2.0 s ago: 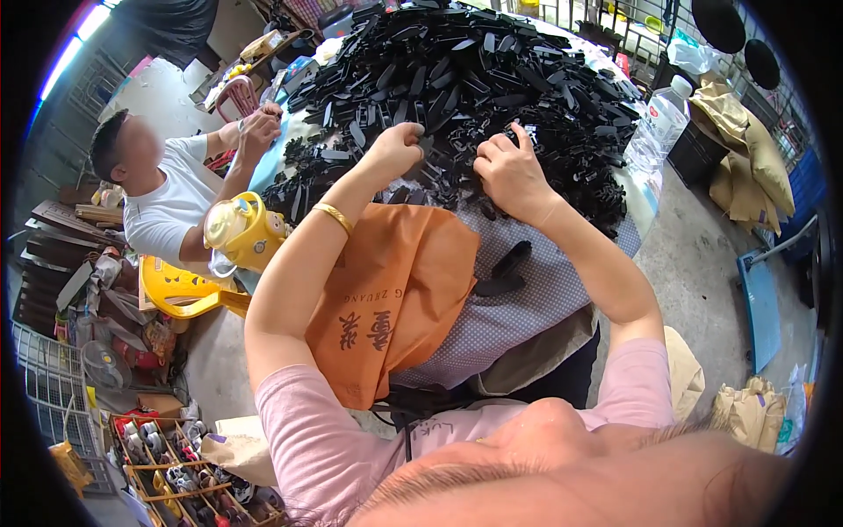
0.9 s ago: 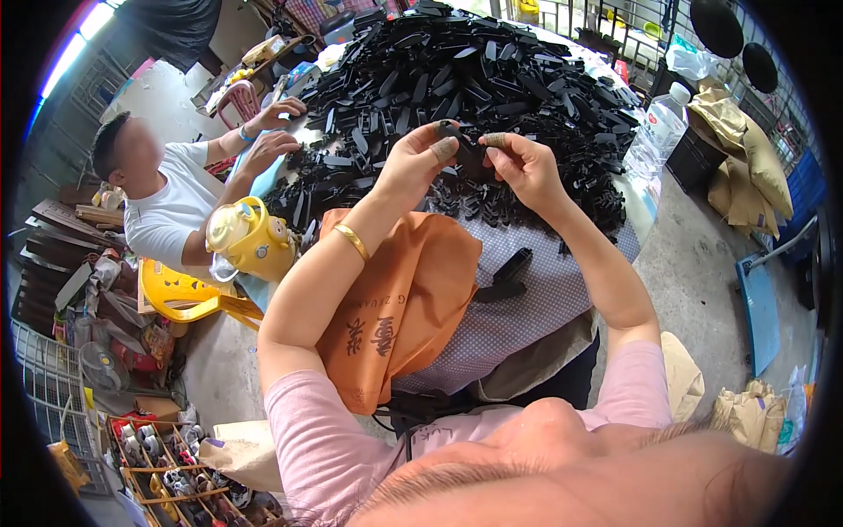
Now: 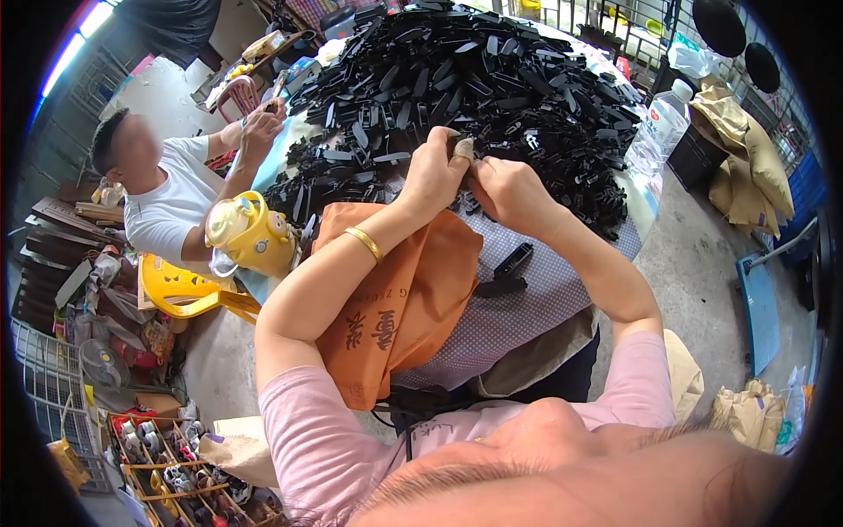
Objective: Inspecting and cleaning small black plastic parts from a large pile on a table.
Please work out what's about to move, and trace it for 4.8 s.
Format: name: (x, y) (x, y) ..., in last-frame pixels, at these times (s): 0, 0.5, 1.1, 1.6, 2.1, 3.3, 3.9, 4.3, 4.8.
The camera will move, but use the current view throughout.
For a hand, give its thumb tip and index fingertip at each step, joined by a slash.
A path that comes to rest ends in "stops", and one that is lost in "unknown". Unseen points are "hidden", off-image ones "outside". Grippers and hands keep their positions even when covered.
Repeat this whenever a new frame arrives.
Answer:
black oblong plastic part: (465, 155) (472, 155) (521, 255) (515, 260) stops
black oblong plastic part: hidden hidden hidden hidden (468, 147) (467, 161) (479, 243) (489, 261) (489, 261)
left hand: (466, 147)/(454, 143) (475, 131)/(460, 136) (533, 288)/(504, 250) (432, 167)/(437, 156) (475, 153)/(478, 152) (468, 142)/(452, 147) (505, 238)/(479, 222) (393, 169)/(390, 161) (452, 134)/(462, 139)
right hand: (474, 183)/(481, 181) (492, 194)/(491, 186) (495, 213)/(491, 207) (490, 161)/(487, 149) (486, 155)/(478, 144) (476, 186)/(481, 179) (495, 209)/(499, 200) (481, 192)/(481, 178) (493, 145)/(484, 137)

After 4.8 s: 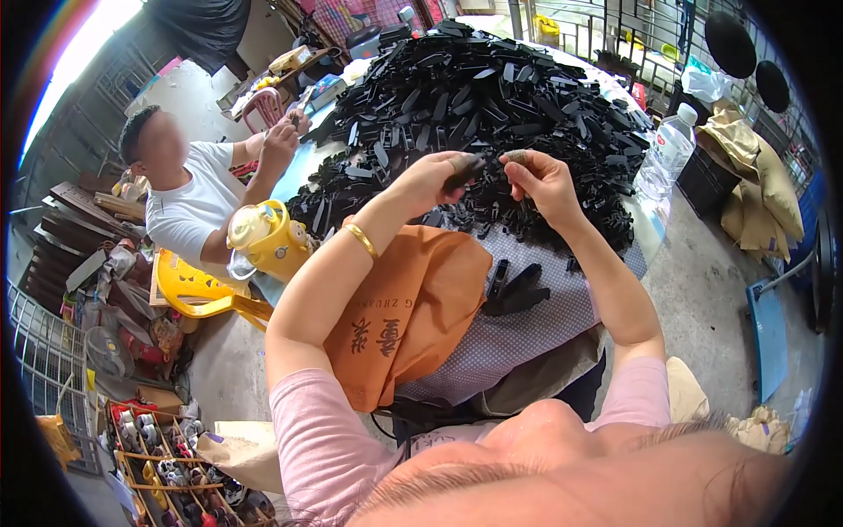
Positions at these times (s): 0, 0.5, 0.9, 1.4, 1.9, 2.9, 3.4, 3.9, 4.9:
black oblong plastic part: (462, 174) (486, 180) (484, 183) (482, 193) (470, 196) (535, 284) stops
black oblong plastic part: hidden hidden hidden hidden hidden hidden (470, 169) (490, 171) (486, 187)
left hand: (468, 157)/(477, 163) (471, 161)/(482, 151) (480, 161)/(486, 156) (482, 164)/(475, 170) (468, 150)/(458, 166) (424, 169)/(436, 163) (465, 154)/(474, 146) (483, 169)/(492, 162) (485, 171)/(483, 166)
right hand: (506, 169)/(498, 161) (500, 177)/(499, 165) (497, 188)/(495, 174) (489, 211)/(496, 207) (480, 236)/(471, 222) (488, 199)/(493, 186) (501, 172)/(497, 161) (508, 167)/(503, 150) (495, 194)/(495, 185)

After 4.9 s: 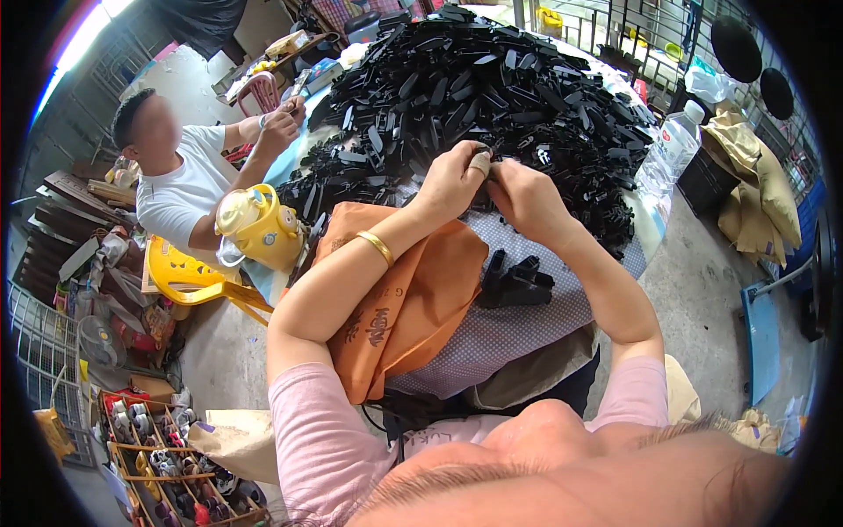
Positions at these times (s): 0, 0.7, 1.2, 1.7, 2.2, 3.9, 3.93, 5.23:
black oblong plastic part: (485, 174) (477, 148) (526, 310) stops
black oblong plastic part: hidden hidden hidden (438, 152) (488, 159) (517, 252) (525, 266) (519, 293)
left hand: (483, 158)/(482, 153) (477, 140)/(462, 139) (477, 186)/(486, 186) (422, 164)/(429, 149) (478, 160)/(492, 153) (517, 267)/(512, 245) (517, 274)/(514, 254) (482, 151)/(493, 152)
right hand: (493, 182)/(494, 173) (487, 204)/(475, 188) (490, 194)/(485, 182) (493, 168)/(491, 161) (499, 163)/(500, 148) (511, 222)/(506, 219) (510, 223)/(508, 220) (506, 163)/(502, 147)

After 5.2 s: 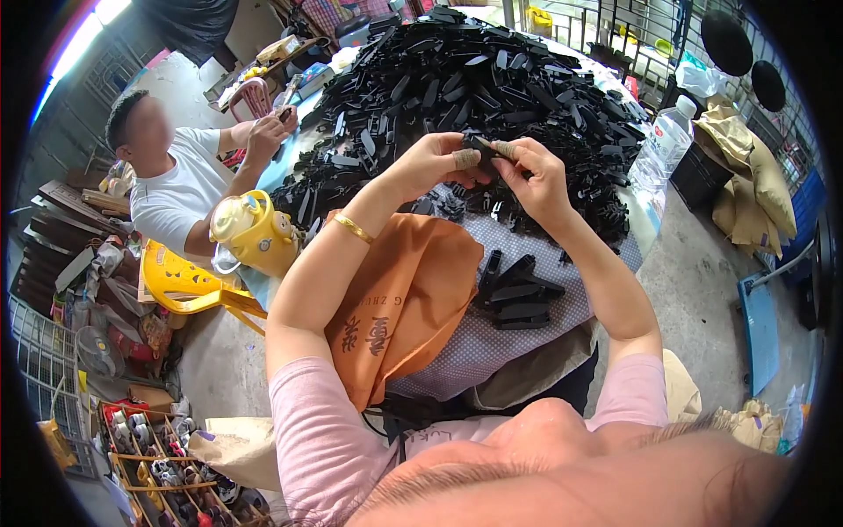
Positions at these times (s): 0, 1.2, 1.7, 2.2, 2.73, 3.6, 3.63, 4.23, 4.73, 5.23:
black oblong plastic part: (479, 150) (473, 166) (487, 192) (505, 277) stops
black oblong plastic part: hidden hidden hidden hidden (469, 147) (486, 160) (486, 160) (480, 168) (503, 220) (496, 265)
left hand: (475, 152)/(485, 152) (477, 151)/(469, 146) (493, 174)/(480, 167) (436, 170)/(447, 163) (463, 142)/(468, 136) (480, 141)/(489, 140) (481, 141)/(491, 141) (487, 140)/(478, 145) (520, 218)/(496, 217) (420, 171)/(428, 162)
right hand: (498, 163)/(495, 148) (483, 191)/(487, 186) (507, 194)/(494, 182) (498, 209)/(490, 201) (500, 157)/(500, 138) (503, 165)/(505, 155) (502, 167)/(505, 157) (488, 185)/(494, 179) (524, 217)/(509, 209) (497, 189)/(496, 175)

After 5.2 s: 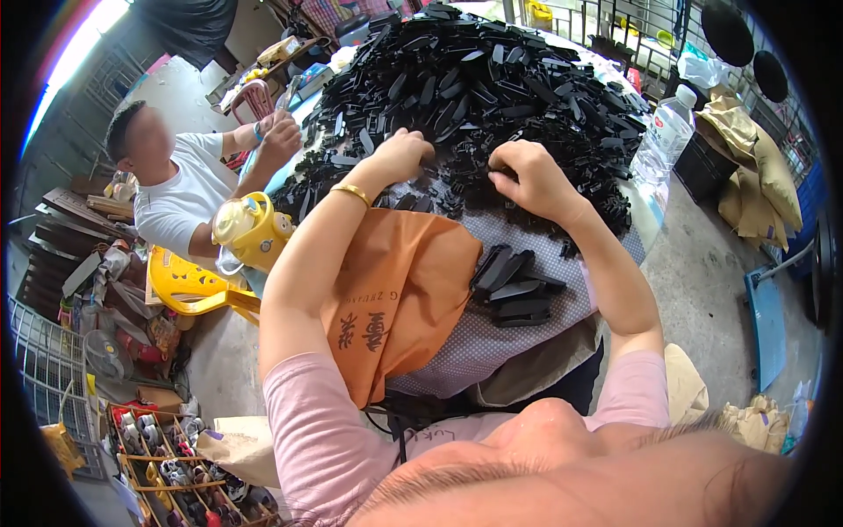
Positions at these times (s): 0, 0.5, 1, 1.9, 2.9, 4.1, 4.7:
black oblong plastic part: hidden (437, 133) (488, 148) (482, 154) (521, 261) (511, 269) (511, 269)
left hand: (420, 168)/(428, 159) (436, 135)/(440, 129) (491, 145)/(500, 137) (481, 141)/(484, 136) (516, 279)/(509, 261) (465, 141)/(478, 138) (477, 149)/(483, 131)
right hand: (496, 185)/(495, 171) (495, 151)/(489, 133) (504, 144)/(501, 132) (498, 167)/(499, 150) (516, 215)/(505, 208) (503, 142)/(494, 130) (500, 153)/(497, 142)

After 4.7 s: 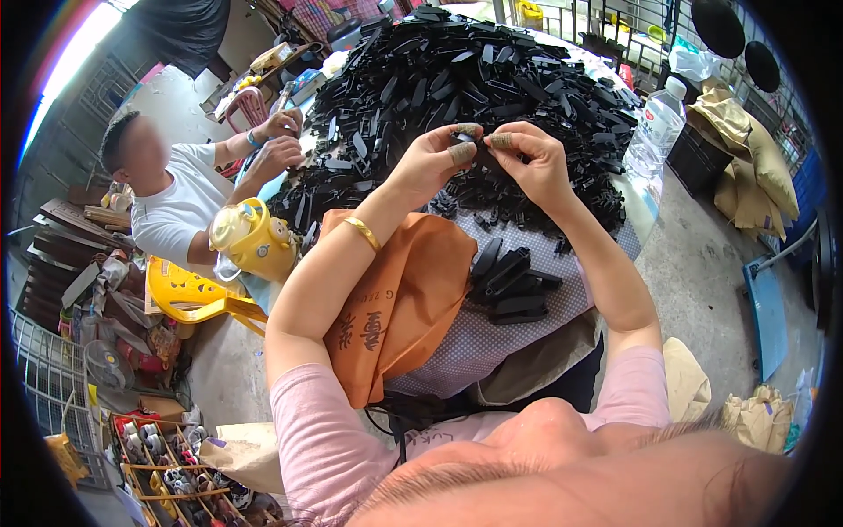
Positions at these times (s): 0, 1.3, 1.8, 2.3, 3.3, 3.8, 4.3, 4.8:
black oblong plastic part: (472, 148) (450, 167) (506, 244) (506, 244) (506, 244) (506, 244) (506, 244) hidden
black oblong plastic part: hidden hidden hidden hidden (471, 139) (469, 154) (462, 163) (488, 214)
left hand: (469, 148)/(475, 131) (455, 124)/(449, 129) (496, 211)/(483, 200) (419, 158)/(425, 149) (465, 148)/(477, 142) (470, 149)/(473, 158) (472, 148)/(456, 146) (486, 226)/(464, 212)
right hand: (492, 152)/(488, 141) (472, 201)/(472, 188) (480, 207)/(477, 195) (478, 172)/(481, 162) (494, 150)/(492, 136) (488, 170)/(486, 156) (477, 180)/(479, 173) (502, 219)/(501, 207)

